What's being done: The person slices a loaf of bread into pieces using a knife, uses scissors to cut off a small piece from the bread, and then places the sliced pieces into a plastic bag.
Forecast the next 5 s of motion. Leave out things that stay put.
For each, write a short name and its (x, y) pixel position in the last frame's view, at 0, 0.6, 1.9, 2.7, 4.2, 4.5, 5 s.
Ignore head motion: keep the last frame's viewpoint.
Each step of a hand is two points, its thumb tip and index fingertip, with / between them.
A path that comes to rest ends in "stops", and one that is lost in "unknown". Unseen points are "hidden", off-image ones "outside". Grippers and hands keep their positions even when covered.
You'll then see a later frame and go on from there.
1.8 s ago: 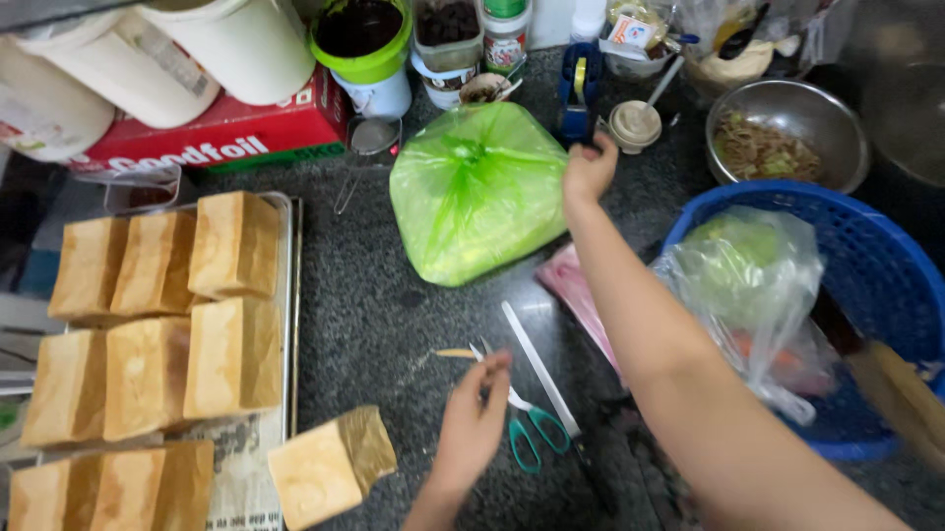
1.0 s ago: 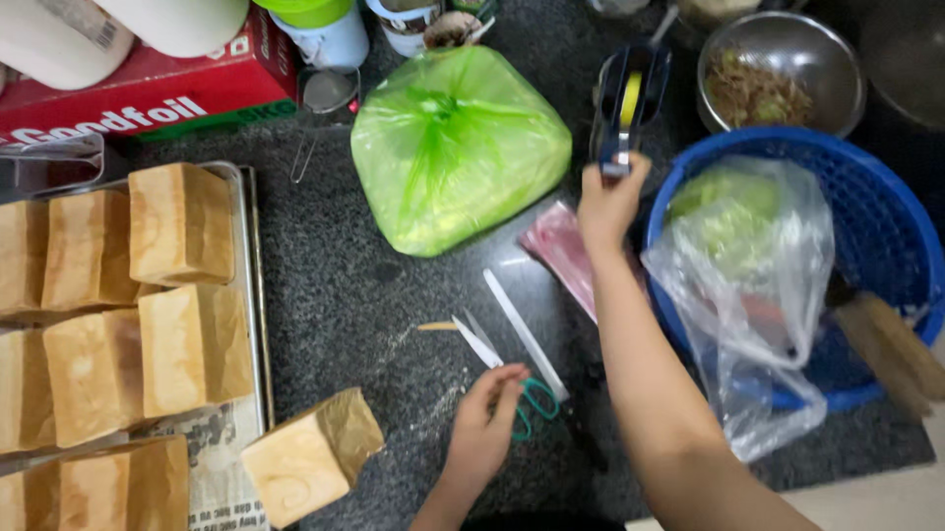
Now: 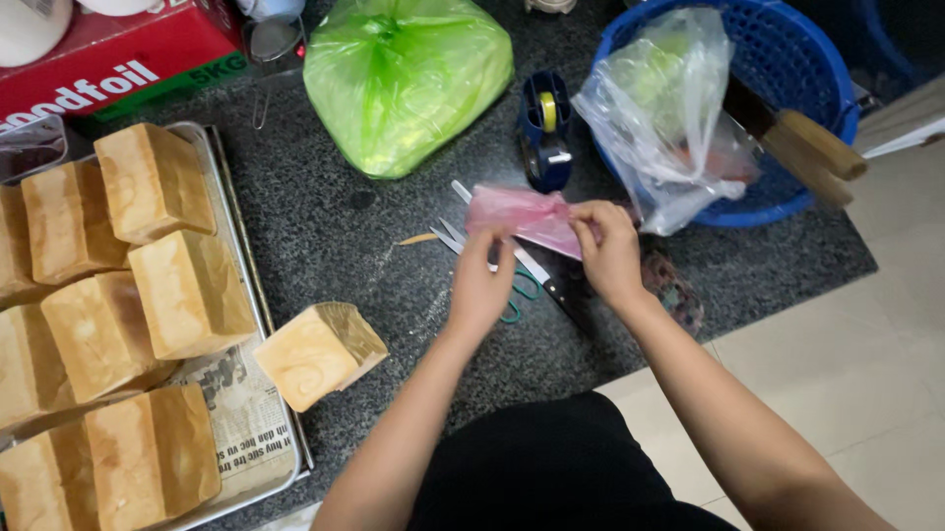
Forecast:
pink plastic bag of clear bags: (529, 218) (581, 237) (574, 243) (579, 252) (554, 253) (561, 250) (575, 247)
left hand: (506, 243)/(506, 232) (533, 202)/(537, 199) (501, 218)/(503, 216) (503, 224)/(524, 209) (498, 271)/(485, 230) (508, 257)/(509, 238) (512, 220)/(514, 209)
right hand: (576, 222)/(579, 219) (645, 255)/(647, 253) (651, 219)/(650, 221) (687, 242)/(692, 237) (579, 276)/(579, 192) (586, 237)/(592, 219) (614, 239)/(616, 238)

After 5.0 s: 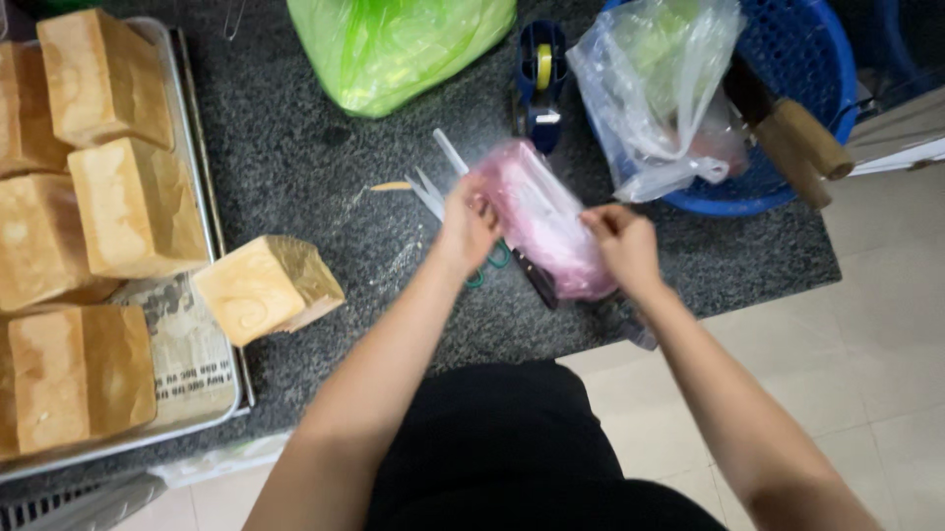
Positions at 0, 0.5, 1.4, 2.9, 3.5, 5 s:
pink plastic bag of clear bags: (543, 221) (539, 222) (547, 227) (561, 209) stops
clear plastic bread bag: hidden hidden (580, 186) (307, 326) (344, 317) (302, 387)
left hand: (485, 186)/(490, 176) (542, 272)/(552, 228) (525, 201)/(502, 172) (184, 310)/(206, 301) (256, 373)/(265, 366) (107, 326)/(146, 327)
right hand: (584, 217)/(588, 217) (574, 232)/(586, 230) (637, 147)/(614, 176) (424, 314)/(421, 292) (427, 231)/(421, 232) (321, 258)/(286, 268)

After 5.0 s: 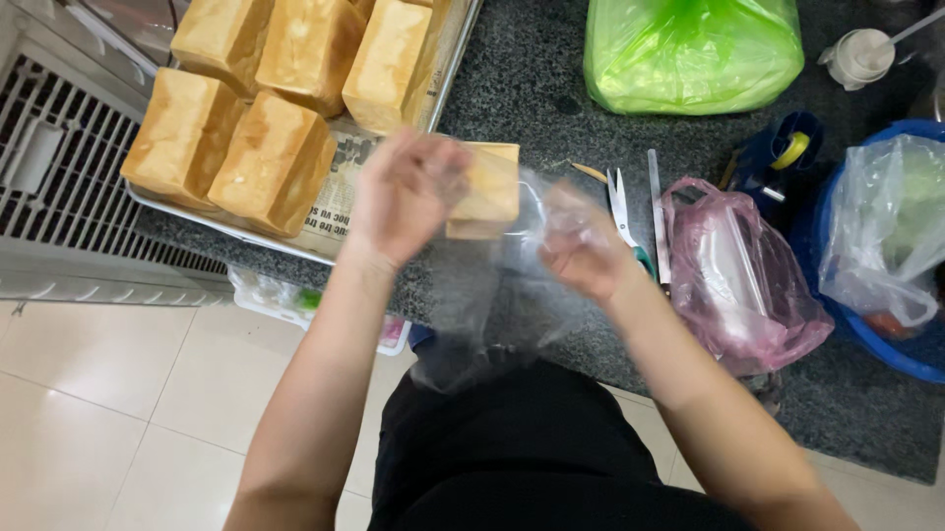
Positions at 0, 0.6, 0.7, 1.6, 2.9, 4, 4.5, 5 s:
clear plastic bread bag: (487, 280) (486, 235) (486, 225) (490, 197) (490, 192) (478, 160) (476, 203) (475, 200)
sliced bread loaf: (484, 189) (484, 189) (484, 189) (484, 189) (490, 189) (480, 186) (477, 215) (475, 198)
left hand: (404, 133)/(423, 154) (442, 158)/(454, 171) (449, 149)/(462, 158) (457, 240)/(423, 199) (447, 191)/(435, 189) (443, 161)/(489, 173) (483, 294)/(445, 235) (430, 204)/(430, 204)
right hand: (560, 189)/(534, 179) (544, 159)/(537, 162) (541, 152)/(534, 149) (533, 170)/(523, 181) (517, 191)/(530, 176) (530, 165)/(486, 180) (500, 286)/(502, 238) (511, 195)/(512, 201)

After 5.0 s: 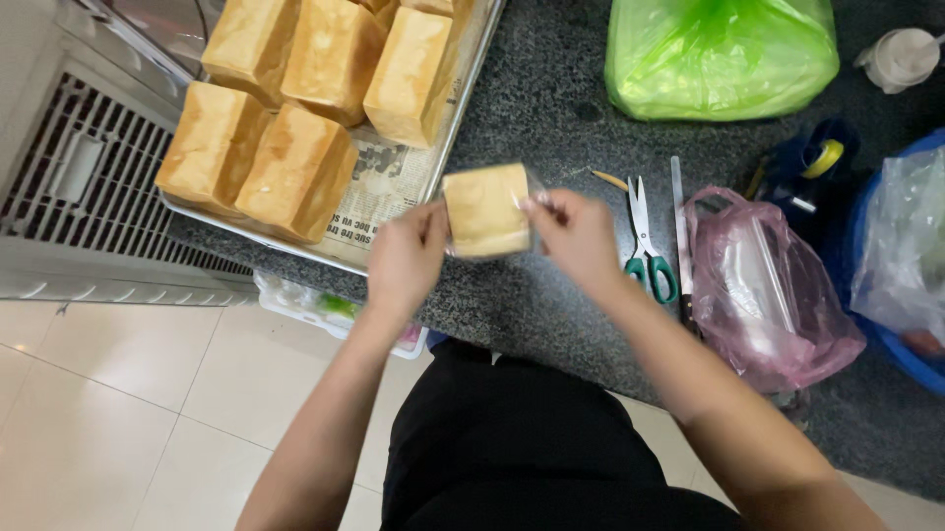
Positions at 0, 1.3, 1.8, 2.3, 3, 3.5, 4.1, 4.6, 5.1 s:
clear plastic bread bag: (487, 211) (484, 223) (508, 211) (506, 198) (502, 201) (503, 189) (491, 178) (487, 180) (493, 199)
sliced bread loaf: (487, 211) (480, 246) (498, 224) (505, 215) (494, 215) (495, 209) (493, 201) (487, 201) (493, 216)
left hand: (441, 216)/(442, 215) (426, 230)/(462, 225) (453, 159)/(491, 177) (489, 232)/(456, 246) (406, 209)/(416, 202) (482, 218)/(443, 184) (482, 218)/(445, 181) (497, 270)/(497, 222) (497, 265)/(506, 224)
right hand: (524, 207)/(525, 213) (510, 191)/(463, 217) (552, 215)/(516, 221) (532, 176)/(571, 129) (597, 169)/(594, 150) (534, 209)/(543, 179) (501, 247)/(495, 208) (512, 239)/(520, 184) (511, 171)/(503, 122)

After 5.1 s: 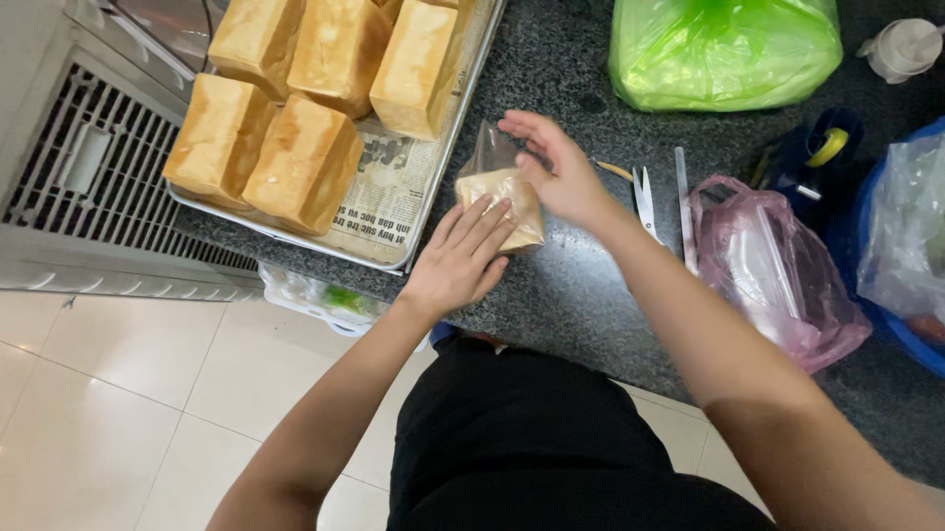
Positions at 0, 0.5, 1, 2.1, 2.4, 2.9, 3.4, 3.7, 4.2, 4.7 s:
clear plastic bread bag: (499, 192) (506, 208) (496, 205) (522, 211) (525, 205) (547, 199) (548, 199) (555, 197) (557, 197) (520, 205)
sliced bread loaf: (499, 209) (506, 214) (499, 211) (521, 214) (524, 207) (545, 200) (546, 201) (553, 199) (556, 199) (519, 207)
left hand: (503, 258)/(512, 217) (509, 258)/(521, 217) (502, 263)/(520, 217) (518, 260)/(529, 214) (521, 250)/(536, 209) (544, 242)/(550, 202) (539, 243)/(552, 201) (545, 240)/(558, 197) (543, 243)/(563, 199) (515, 250)/(526, 207)
right hand: (517, 165)/(509, 115) (482, 186)/(468, 170) (502, 206)/(482, 192) (642, 222)/(646, 212) (808, 202)/(825, 194) (797, 181)/(785, 184) (814, 192)/(803, 192) (799, 212)/(782, 207) (780, 225)/(765, 226) (754, 192)/(746, 195)

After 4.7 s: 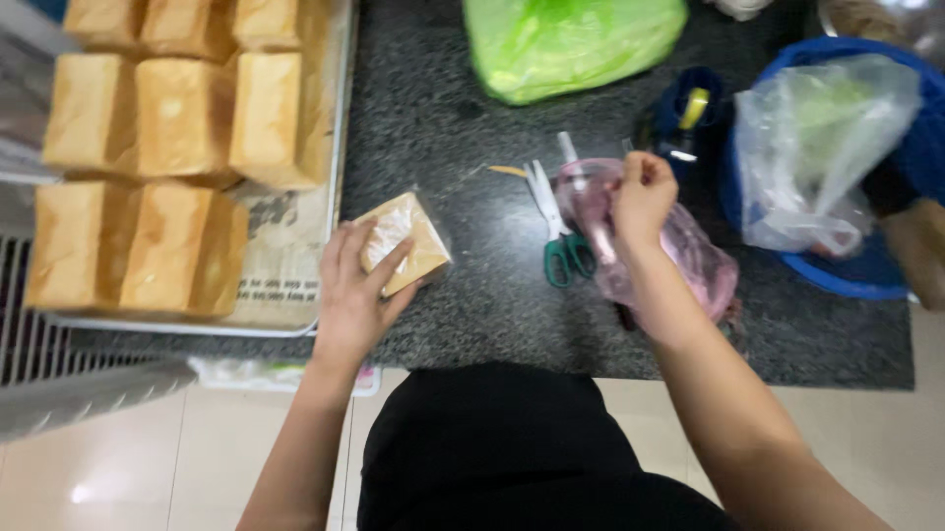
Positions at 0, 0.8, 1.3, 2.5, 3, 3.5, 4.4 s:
clear plastic bread bag: (403, 242) (379, 250) (379, 248) (397, 238) (316, 289) (258, 267) (274, 241)
sliced bread loaf: (403, 243) (378, 252) (378, 250) (397, 241) (316, 293) (256, 268) (273, 241)
left hand: (417, 285)/(410, 243) (398, 296)/(359, 257) (394, 300)/(384, 268) (414, 280)/(375, 174) (262, 333)/(246, 319) (237, 310)/(230, 310) (310, 264)/(208, 235)
right hand: (632, 153)/(626, 157) (414, 290)/(437, 274) (424, 302)/(440, 280) (484, 284)/(478, 285) (387, 249)/(377, 244) (260, 220)/(258, 204) (471, 259)/(464, 251)

